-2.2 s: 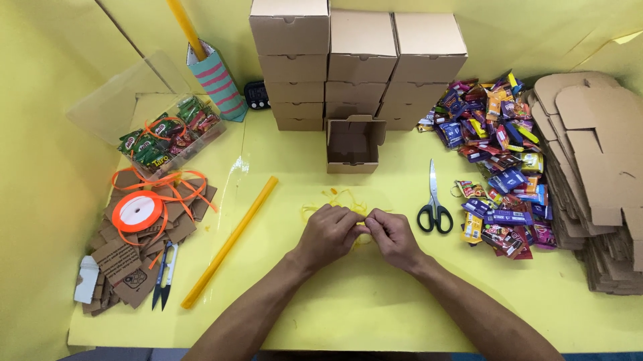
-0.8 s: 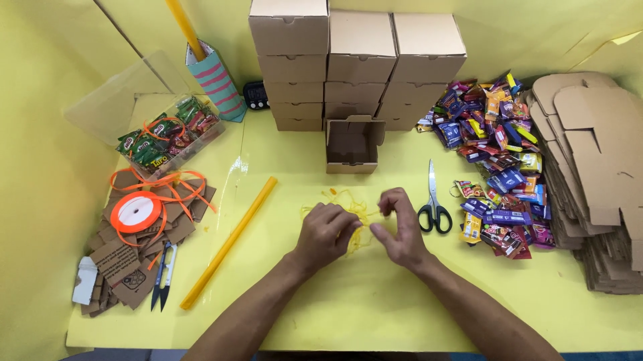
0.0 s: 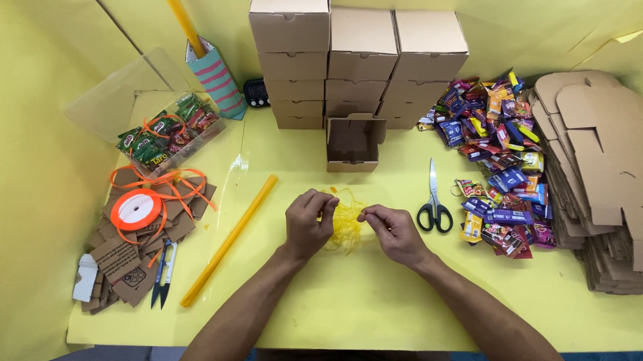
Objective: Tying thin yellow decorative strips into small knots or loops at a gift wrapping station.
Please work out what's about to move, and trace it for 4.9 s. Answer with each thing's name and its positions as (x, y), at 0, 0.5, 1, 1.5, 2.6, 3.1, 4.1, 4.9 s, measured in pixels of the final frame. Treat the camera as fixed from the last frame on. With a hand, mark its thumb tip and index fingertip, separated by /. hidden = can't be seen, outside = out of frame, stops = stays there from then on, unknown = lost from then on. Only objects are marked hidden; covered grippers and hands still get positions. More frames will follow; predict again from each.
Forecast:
left hand: (335, 197)/(333, 207) (355, 217)/(351, 194) (359, 215)/(346, 226) (356, 215)/(345, 184) (360, 216)/(360, 219) (362, 214)/(360, 217) (351, 223)/(358, 184) (372, 220)/(369, 215)
right hand: (367, 212)/(356, 218) (370, 212)/(369, 225) (367, 219)/(369, 235) (374, 212)/(375, 230) (370, 217)/(375, 235) (379, 220)/(379, 229) (398, 200)/(377, 197) (405, 228)/(379, 175)

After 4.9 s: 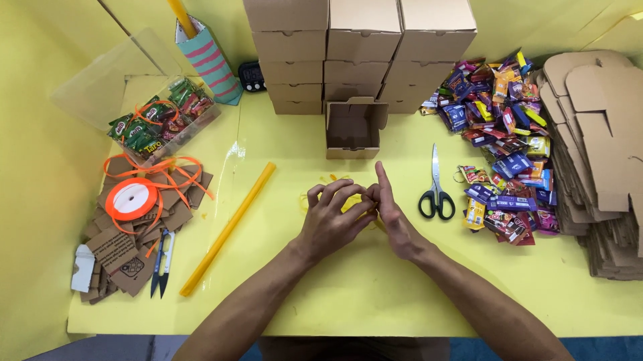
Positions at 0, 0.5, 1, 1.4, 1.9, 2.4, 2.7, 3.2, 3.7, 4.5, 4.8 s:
left hand: (372, 210)/(369, 206) (362, 204)/(362, 204) (352, 199)/(351, 198) (362, 207)/(363, 206) (345, 199)/(345, 200) (358, 206)/(352, 187) (366, 212)/(361, 216) (363, 210)/(361, 215) (335, 188)/(335, 195) (355, 201)/(351, 206) (338, 192)/(340, 173)
right hand: (406, 219)/(379, 164) (365, 207)/(355, 182) (368, 207)/(360, 211) (366, 209)/(355, 197) (373, 205)/(365, 211) (372, 201)/(375, 218) (369, 203)/(371, 221) (371, 206)/(377, 223) (376, 196)/(381, 216) (374, 202)/(375, 218) (382, 201)/(379, 215)

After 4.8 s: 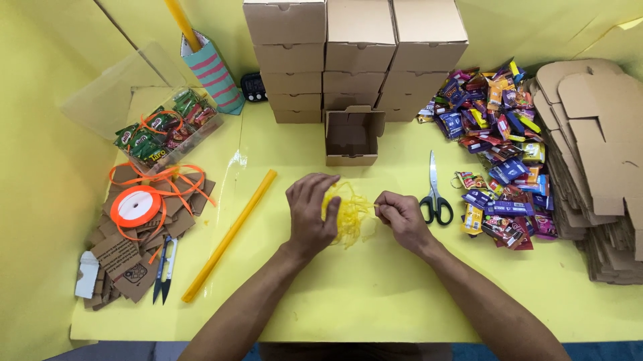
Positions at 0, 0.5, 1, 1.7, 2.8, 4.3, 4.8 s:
left hand: (337, 196)/(339, 177) (357, 208)/(353, 214) (361, 214)/(359, 218) (355, 207)/(351, 183) (357, 208)/(354, 213) (366, 217)/(357, 183) (356, 209)/(354, 216)
right hand: (381, 206)/(378, 219) (371, 212)/(373, 226) (370, 208)/(377, 228) (385, 191)/(386, 213) (374, 201)/(377, 221) (370, 205)/(375, 223) (369, 208)/(376, 226)

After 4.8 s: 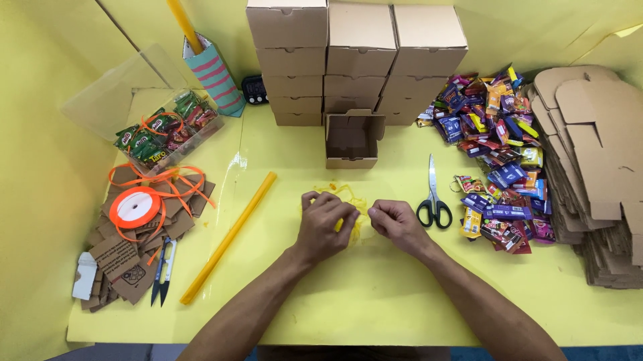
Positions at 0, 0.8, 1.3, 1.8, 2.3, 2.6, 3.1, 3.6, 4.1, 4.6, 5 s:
left hand: (357, 211)/(354, 218) (362, 215)/(361, 216) (354, 207)/(357, 208) (341, 195)/(344, 194) (337, 194)/(340, 191) (336, 194)/(338, 191) (373, 228)/(369, 208) (365, 220)/(360, 206) (357, 215)/(353, 219) (372, 228)/(367, 215) (356, 211)/(353, 215)
right hand: (369, 210)/(377, 228) (366, 210)/(374, 230) (385, 197)/(381, 211) (390, 188)/(381, 200) (364, 207)/(364, 220) (419, 176)/(410, 191) (365, 209)/(370, 229) (396, 190)/(392, 211) (393, 190)/(392, 212) (366, 211)/(370, 229) (391, 192)/(389, 213)

